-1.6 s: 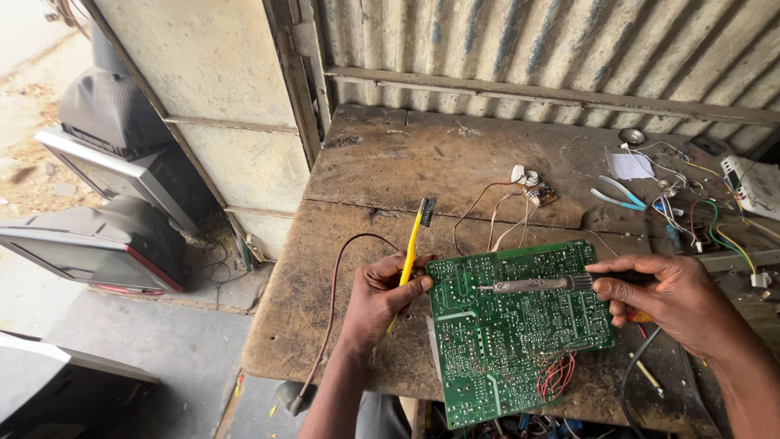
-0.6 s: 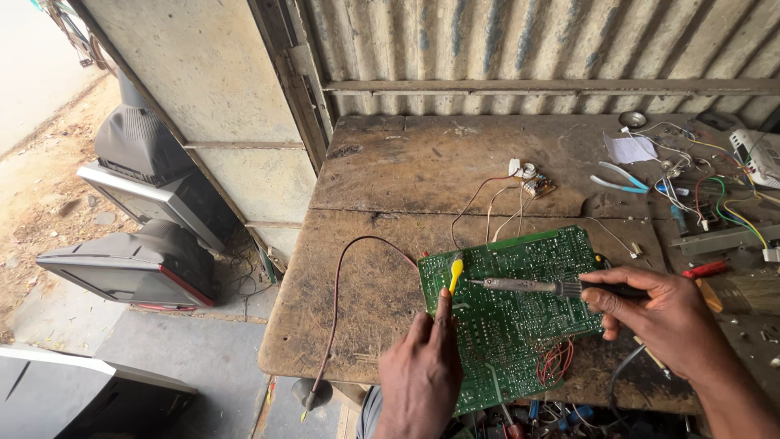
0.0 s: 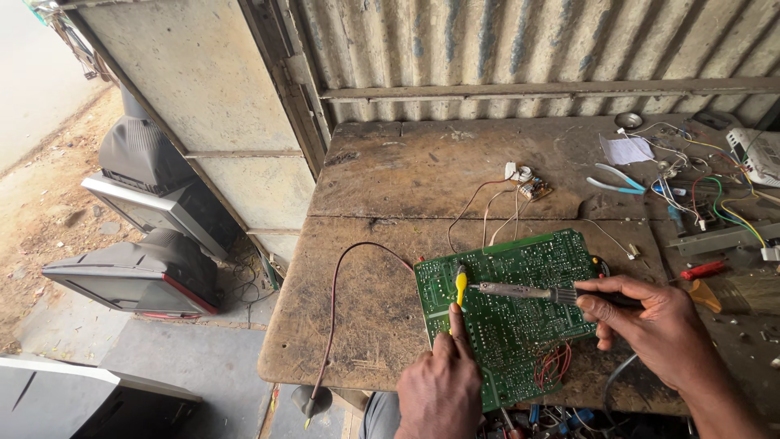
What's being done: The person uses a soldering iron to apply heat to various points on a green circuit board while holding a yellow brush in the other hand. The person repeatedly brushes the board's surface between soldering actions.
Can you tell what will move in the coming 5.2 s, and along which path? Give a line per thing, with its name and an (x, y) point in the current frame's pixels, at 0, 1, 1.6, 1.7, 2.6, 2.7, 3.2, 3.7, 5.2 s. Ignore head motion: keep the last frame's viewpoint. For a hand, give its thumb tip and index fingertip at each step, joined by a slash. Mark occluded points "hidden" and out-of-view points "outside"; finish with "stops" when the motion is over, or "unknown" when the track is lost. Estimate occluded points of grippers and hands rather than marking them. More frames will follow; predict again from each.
soldering iron: (556, 295) (648, 318) (685, 342) (669, 340) (567, 310) (565, 310) (569, 321) (565, 325) (542, 369)
yellow toothbrush: (458, 310) (470, 322) (405, 272) (404, 275) stops
left hand: (445, 359)/(451, 313) (465, 343)/(464, 347) (425, 297)/(423, 273) (424, 300)/(421, 270) (421, 299)/(413, 256) (421, 299)/(413, 255) (422, 299)/(413, 255) (422, 298)/(415, 254) (425, 305)/(415, 259)
right hand: (590, 304)/(580, 284) (719, 342)/(714, 341) (765, 368)/(751, 345) (742, 370)/(730, 355) (618, 324)/(609, 308) (615, 324)/(608, 308) (617, 342)/(610, 325) (614, 353)/(607, 330) (577, 390)/(560, 410)

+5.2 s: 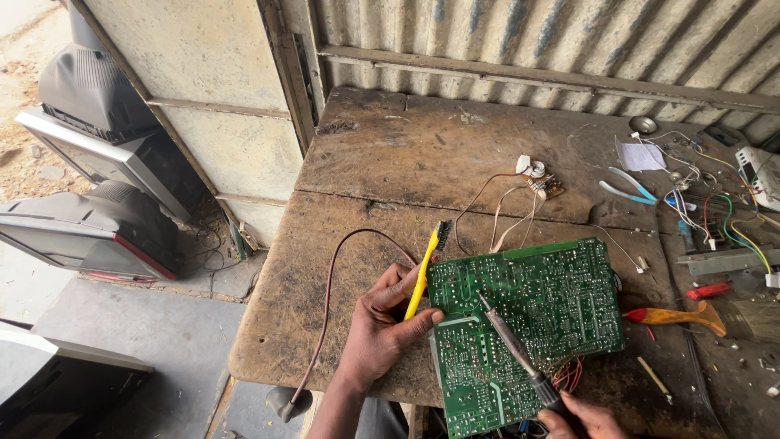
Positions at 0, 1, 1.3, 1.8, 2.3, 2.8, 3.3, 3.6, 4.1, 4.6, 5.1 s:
soldering iron: (531, 372) (516, 363) (523, 358) (521, 352) (558, 350) (596, 367) (608, 340) (594, 318) (582, 308) (581, 311) (586, 291)
yellow toothbrush: (419, 285) (419, 287) (448, 306) (482, 297) (512, 335) (529, 341) (422, 249) (430, 254) (426, 256) (422, 258) (419, 259)
left hand: (444, 319)/(434, 263) (441, 315)/(420, 263) (448, 328)/(441, 293) (470, 345)/(474, 285) (483, 364)/(500, 316) (515, 375)/(518, 367) (451, 272)/(429, 229) (460, 282)/(450, 242) (449, 282)/(447, 257) (446, 286)/(441, 269) (445, 289)/(440, 259)
right hand: (565, 396)/(546, 415) (533, 407)/(543, 390) (541, 401)/(547, 380) (537, 400)/(538, 381) (583, 396)/(583, 379) (618, 424)/(611, 404) (651, 390)/(648, 359) (644, 346)/(636, 324) (638, 327)/(625, 309) (636, 327)/(623, 307) (636, 302)/(626, 282)

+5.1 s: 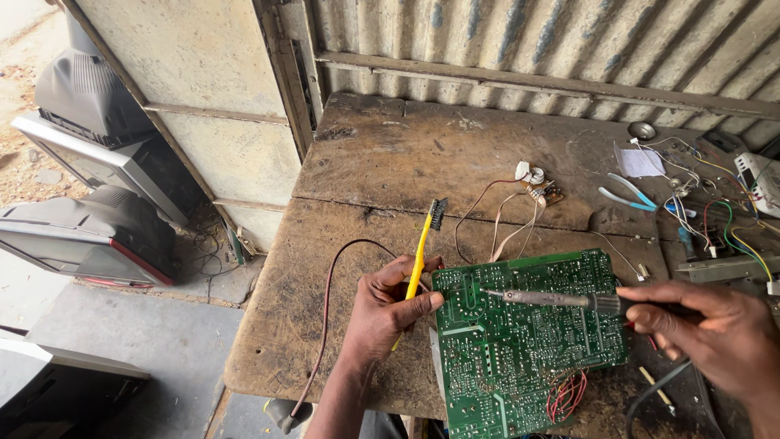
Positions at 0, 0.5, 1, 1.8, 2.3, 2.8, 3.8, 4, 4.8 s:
soldering iron: (589, 302) (585, 288) (583, 286) (579, 316) (583, 321) (582, 304) (576, 285) (573, 289) (572, 297)
yellow toothbrush: (417, 270) (418, 270) (417, 270) (414, 270) (413, 271) (413, 271) (412, 273) (410, 276) (450, 310)
left hand: (443, 300)/(439, 269) (443, 299)/(437, 279) (442, 300)/(439, 267) (439, 298)/(435, 277) (437, 300)/(433, 284) (438, 300)/(435, 272) (436, 303)/(431, 290) (437, 303)/(432, 282) (455, 347)/(438, 299)
right hand: (640, 315)/(630, 294) (634, 297)/(620, 272) (634, 296)/(619, 275) (635, 341)/(624, 314) (634, 346)/(624, 321) (630, 318)/(617, 296) (616, 288)/(603, 272) (611, 293)/(601, 281) (609, 304)/(597, 291)

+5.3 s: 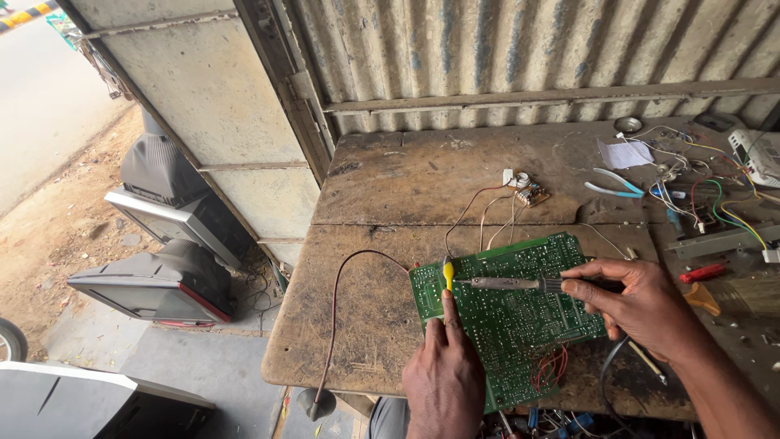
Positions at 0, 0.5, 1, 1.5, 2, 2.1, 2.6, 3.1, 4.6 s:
soldering iron: (540, 284) (542, 283) (549, 282) (665, 257) (607, 273) (597, 282) (562, 300) (553, 301) (546, 304)
yellow toothbrush: (448, 302) (453, 302) (469, 293) (475, 299) (524, 353) (446, 291) (395, 269) (408, 274) (415, 279)
left hand: (458, 349)/(437, 294) (457, 339)/(445, 296) (473, 346)/(461, 285) (490, 332)/(484, 323) (495, 368)/(504, 368) (440, 316)/(453, 311) (413, 280)/(409, 261) (430, 291)/(423, 266) (431, 296)/(425, 272)
right hand: (571, 287)/(564, 279) (574, 290)/(568, 281) (580, 289)/(571, 280) (720, 277)/(709, 278) (662, 294)/(651, 282) (651, 299)/(638, 282) (606, 313)/(597, 300) (600, 313)/(588, 301) (574, 320)/(573, 304)

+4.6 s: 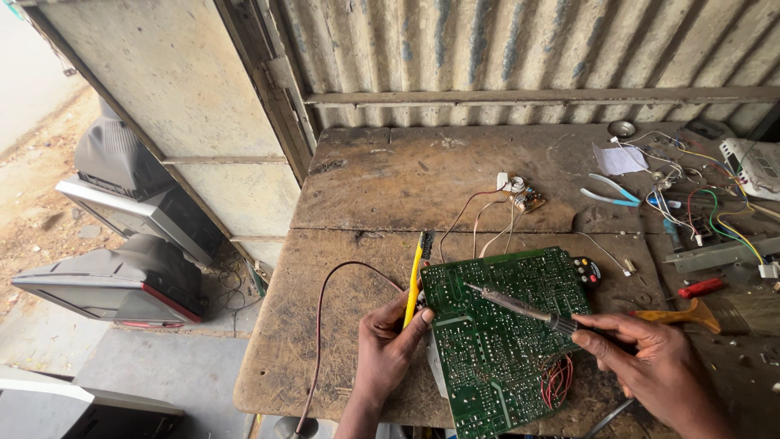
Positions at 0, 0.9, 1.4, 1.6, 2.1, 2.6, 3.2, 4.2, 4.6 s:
soldering iron: (550, 320) (546, 317) (601, 304) (680, 299) (620, 318) (591, 324) (584, 327) (564, 339) (555, 364)
yellow toothbrush: (412, 295) (457, 305) (478, 330) (474, 312) (520, 374) (396, 256) (394, 266) stops
left hand: (430, 315)/(422, 286) (451, 363)/(440, 300) (474, 374)/(470, 338) (481, 354)/(473, 332) (492, 380)/(499, 388) (413, 265)/(415, 251) (425, 291)/(421, 272) stops
right hand: (581, 338)/(578, 319) (578, 341)/(572, 321) (658, 333)/(642, 319) (735, 346)/(718, 343) (684, 357)/(673, 337) (644, 354)/(634, 332) (636, 349)/(621, 329) (619, 362)/(607, 341) (592, 398)/(589, 375)

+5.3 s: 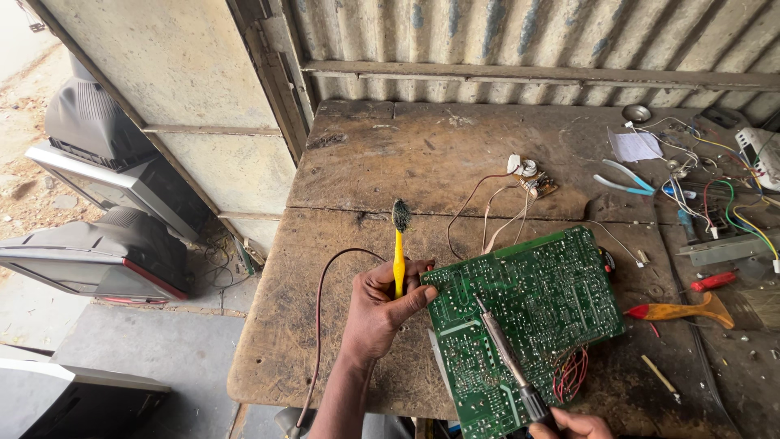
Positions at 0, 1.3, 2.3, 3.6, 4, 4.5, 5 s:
soldering iron: (523, 384) (531, 358) (537, 347) (621, 342) (597, 335) (582, 333) (578, 335)
yellow toothbrush: (399, 268) (411, 266) (479, 301) (396, 249) (411, 252) stops
left hand: (434, 293)/(430, 271) (443, 283)/(437, 257) (470, 364)/(462, 293) (405, 273)/(408, 262) (436, 275)/(429, 260) stops
right hand: (539, 419)/(554, 405) (548, 399)/(558, 386) (558, 386)/(561, 368) (671, 391)/(664, 364) (657, 375)/(647, 348) (642, 352)/(629, 337) (641, 354)/(625, 341)

